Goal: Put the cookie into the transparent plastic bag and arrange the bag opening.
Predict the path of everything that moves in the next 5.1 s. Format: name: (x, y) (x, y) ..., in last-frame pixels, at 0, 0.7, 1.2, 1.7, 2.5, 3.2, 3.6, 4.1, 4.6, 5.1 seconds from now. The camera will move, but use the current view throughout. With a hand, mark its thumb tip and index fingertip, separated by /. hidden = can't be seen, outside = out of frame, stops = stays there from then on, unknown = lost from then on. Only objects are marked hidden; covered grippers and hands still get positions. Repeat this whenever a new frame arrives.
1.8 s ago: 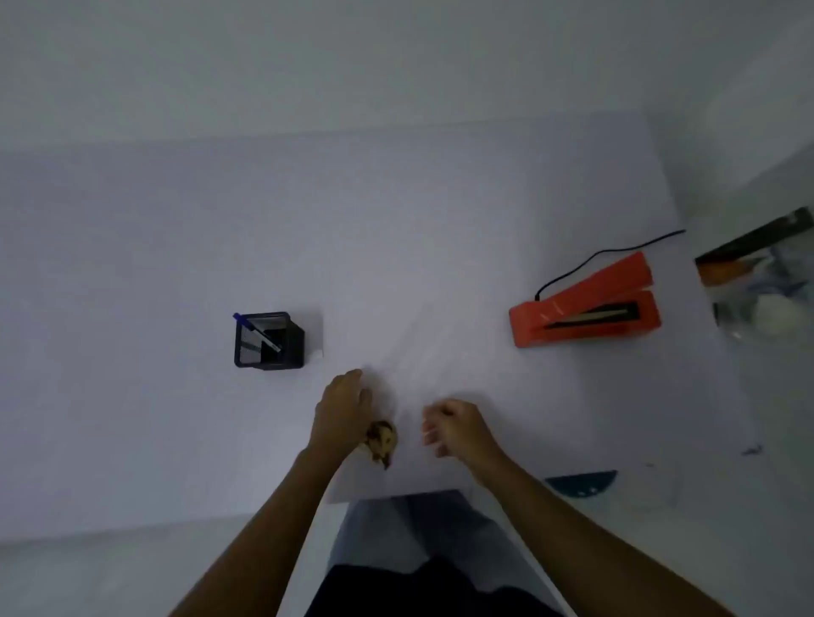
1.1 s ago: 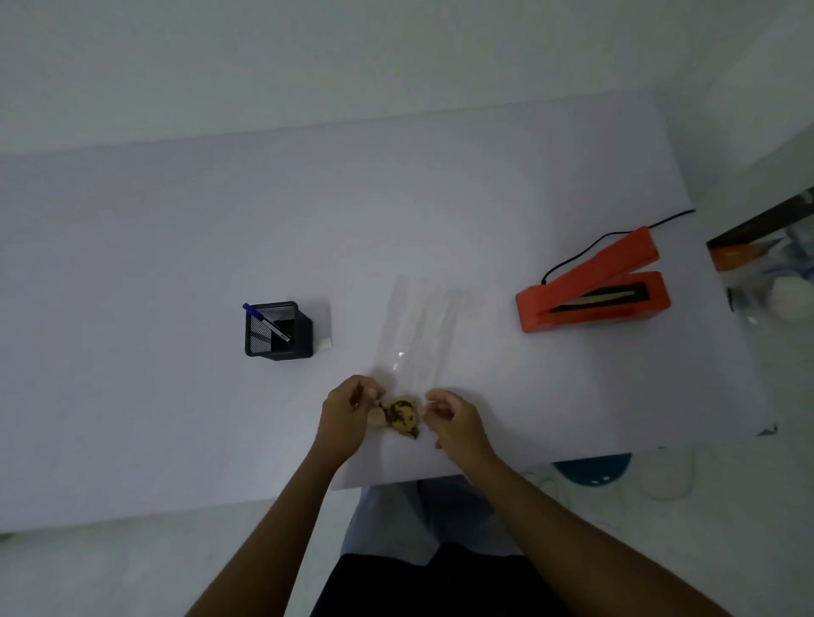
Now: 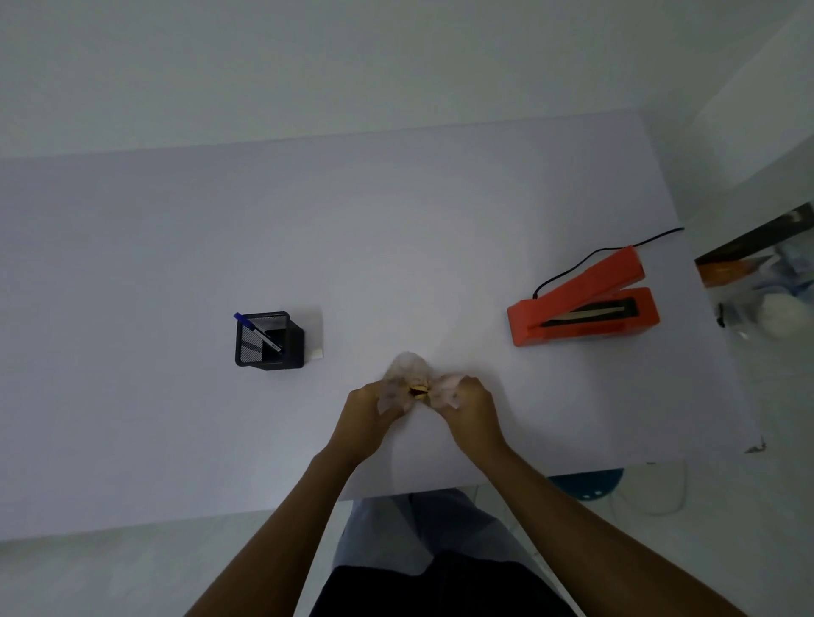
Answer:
transparent plastic bag of cookies: (417, 388) (422, 355) (434, 353) (437, 345) (421, 362) (427, 403) stops
left hand: (405, 402)/(407, 394) (415, 390)/(418, 384) (408, 377)/(417, 383) (409, 383)/(417, 382) (398, 390)/(407, 402) (400, 407)/(381, 420) (432, 444)/(425, 431) (448, 456)/(441, 415) (457, 460)/(440, 419) (458, 464)/(440, 422)
right hand: (428, 397)/(431, 390) (428, 396)/(426, 382) (440, 387)/(432, 386) (445, 385)/(438, 383) (447, 397)/(441, 394) (441, 423)/(445, 427) (441, 422)/(445, 428) (466, 380)/(451, 392) (448, 345)/(437, 357) (434, 346)/(420, 360)

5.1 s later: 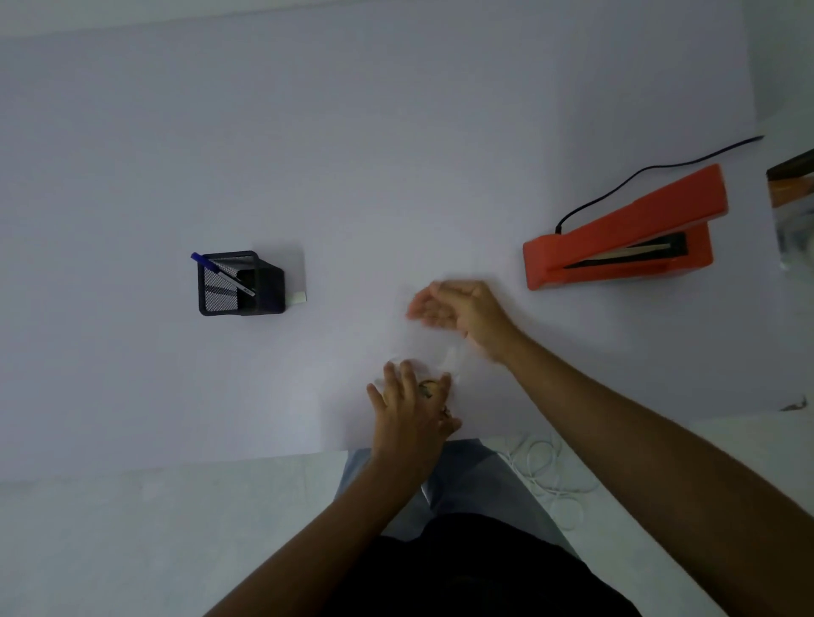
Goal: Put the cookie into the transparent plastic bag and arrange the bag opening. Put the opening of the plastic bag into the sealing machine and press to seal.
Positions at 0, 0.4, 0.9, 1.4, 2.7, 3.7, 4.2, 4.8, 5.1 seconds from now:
transparent plastic bag of cookies: (426, 350) (430, 352) (428, 351) (429, 351) (425, 327) (534, 336) (640, 354) (630, 331) (631, 330)
left hand: (456, 417)/(439, 372) (462, 412)/(442, 365) (460, 414)/(442, 369) (464, 412)/(443, 367) (472, 417)/(440, 372) (520, 367)/(496, 357) (615, 305)/(618, 311) (599, 279)/(609, 288) (600, 276)/(612, 285)
right hand: (433, 289)/(417, 304) (412, 317)/(399, 335) (427, 224)/(412, 243) (433, 316)/(423, 334) (416, 299)/(428, 294) (565, 329)/(567, 321) (650, 316)/(646, 311) (653, 271)/(638, 283) (662, 263)/(646, 287)

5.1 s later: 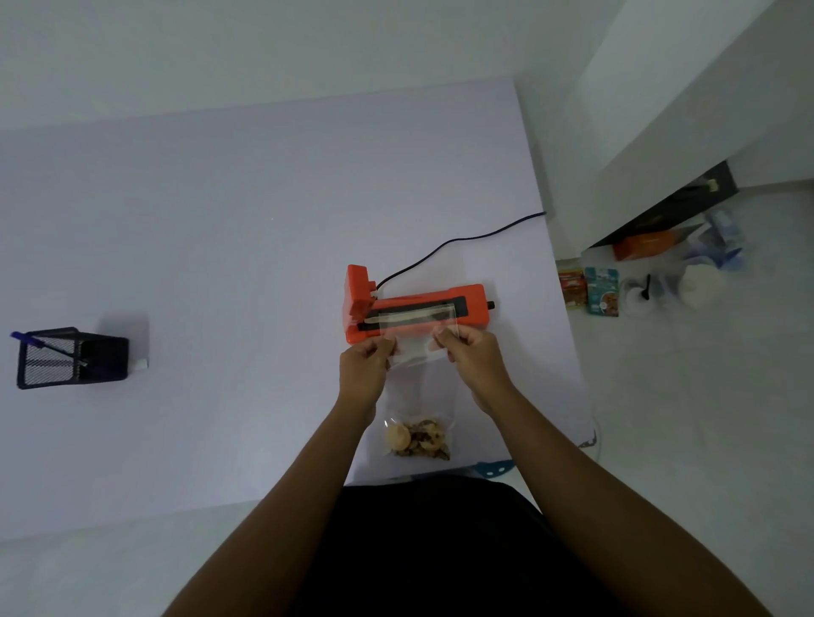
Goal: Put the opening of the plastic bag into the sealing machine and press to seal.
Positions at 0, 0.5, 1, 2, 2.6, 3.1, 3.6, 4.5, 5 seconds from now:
right hand: (438, 327)/(435, 346) (439, 324)/(436, 342) (440, 322)/(434, 339) (445, 322)/(439, 342) (445, 321)/(439, 341) (447, 249)/(451, 274) (393, 273)/(390, 259) (479, 287)/(478, 278) (481, 286)/(485, 293)

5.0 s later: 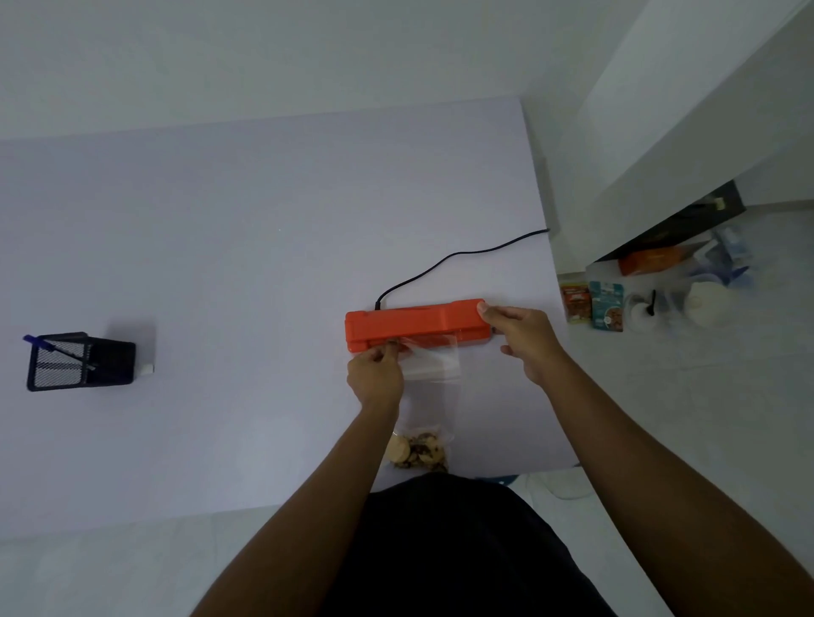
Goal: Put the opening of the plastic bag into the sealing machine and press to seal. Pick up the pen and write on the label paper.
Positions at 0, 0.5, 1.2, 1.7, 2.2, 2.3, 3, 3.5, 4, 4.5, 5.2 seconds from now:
transparent plastic bag of cookies: (426, 401) (426, 400) (426, 401) (426, 402) (425, 401) (426, 401) (427, 398) (436, 391) (423, 367) (280, 374) (246, 343)
left hand: (391, 341)/(402, 353) (390, 340)/(403, 350) (391, 341)/(402, 348) (391, 342)/(401, 357) (390, 341)/(402, 357) (391, 342)/(401, 358) (391, 339)/(392, 335) (417, 334)/(420, 335) (373, 354)/(384, 354) (207, 354)/(212, 336) (217, 368)/(214, 352)
right hand: (482, 303)/(486, 309) (482, 300)/(494, 303) (482, 299)/(495, 301) (481, 304)/(491, 305) (421, 310)/(401, 296) (431, 309)/(415, 294) (472, 341)/(472, 313) (470, 339)/(469, 317) (447, 404)/(427, 378) (298, 398)/(293, 392) (262, 369)/(282, 351)

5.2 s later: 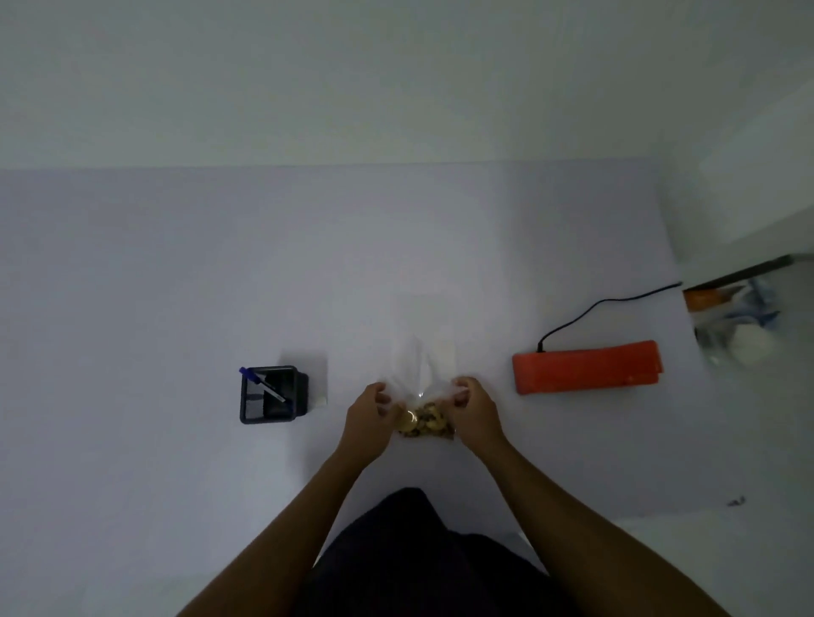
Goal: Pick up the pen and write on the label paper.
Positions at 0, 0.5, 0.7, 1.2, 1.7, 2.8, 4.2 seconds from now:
blue marker pen: (263, 385) (263, 385) (263, 385) (260, 377) (235, 348) (262, 384) (354, 411)
blue pen cap: hidden hidden hidden hidden (229, 372) (252, 403) (235, 424)
black mesh pen holder: (273, 394) (273, 394) (273, 394) (268, 392) (232, 367) (223, 365) (223, 365)
left hand: (399, 403)/(385, 386) (379, 407)/(365, 390) (296, 400)/(290, 389) (247, 405)/(250, 412) (201, 382)/(200, 403) (220, 400)/(198, 439) (294, 417)/(296, 396)
right hand: (437, 405)/(449, 386) (436, 398)/(443, 379) (347, 395)/(345, 392) (263, 383)/(272, 392) (237, 341)/(249, 328) (254, 367)/(251, 393) (337, 392)/(322, 406)

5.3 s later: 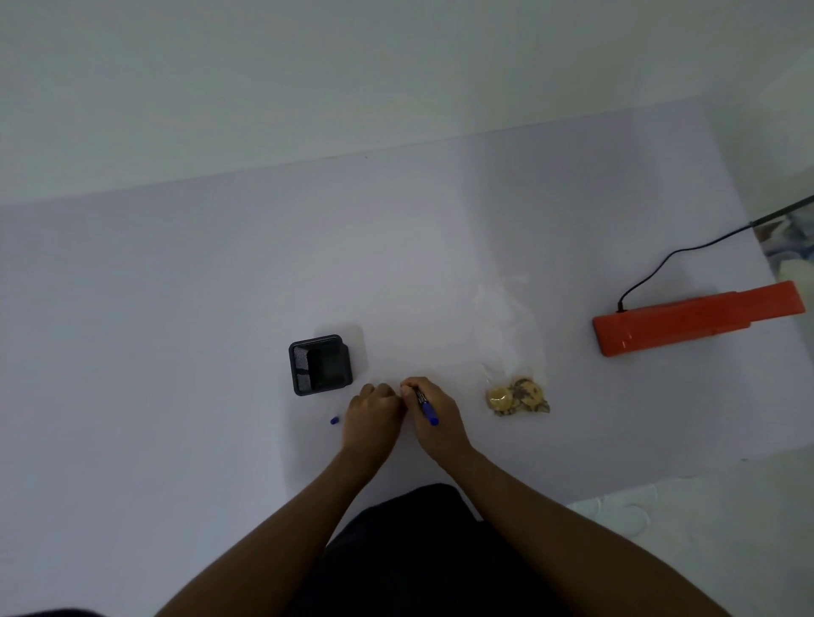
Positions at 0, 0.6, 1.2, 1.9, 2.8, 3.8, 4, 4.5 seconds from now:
left hand: (394, 416)/(394, 421) (401, 392)/(393, 398) (393, 390)/(392, 396) (401, 388)/(390, 399) (403, 390)/(392, 400) (402, 397)/(391, 396) (401, 395)/(391, 396) (399, 389)/(391, 399)
right hand: (406, 387)/(401, 391) (409, 394)/(404, 396) (397, 379)/(393, 395) (408, 383)/(408, 407) (409, 384)/(408, 406) (414, 383)/(417, 406) (415, 383)/(415, 404) (409, 384)/(407, 406)

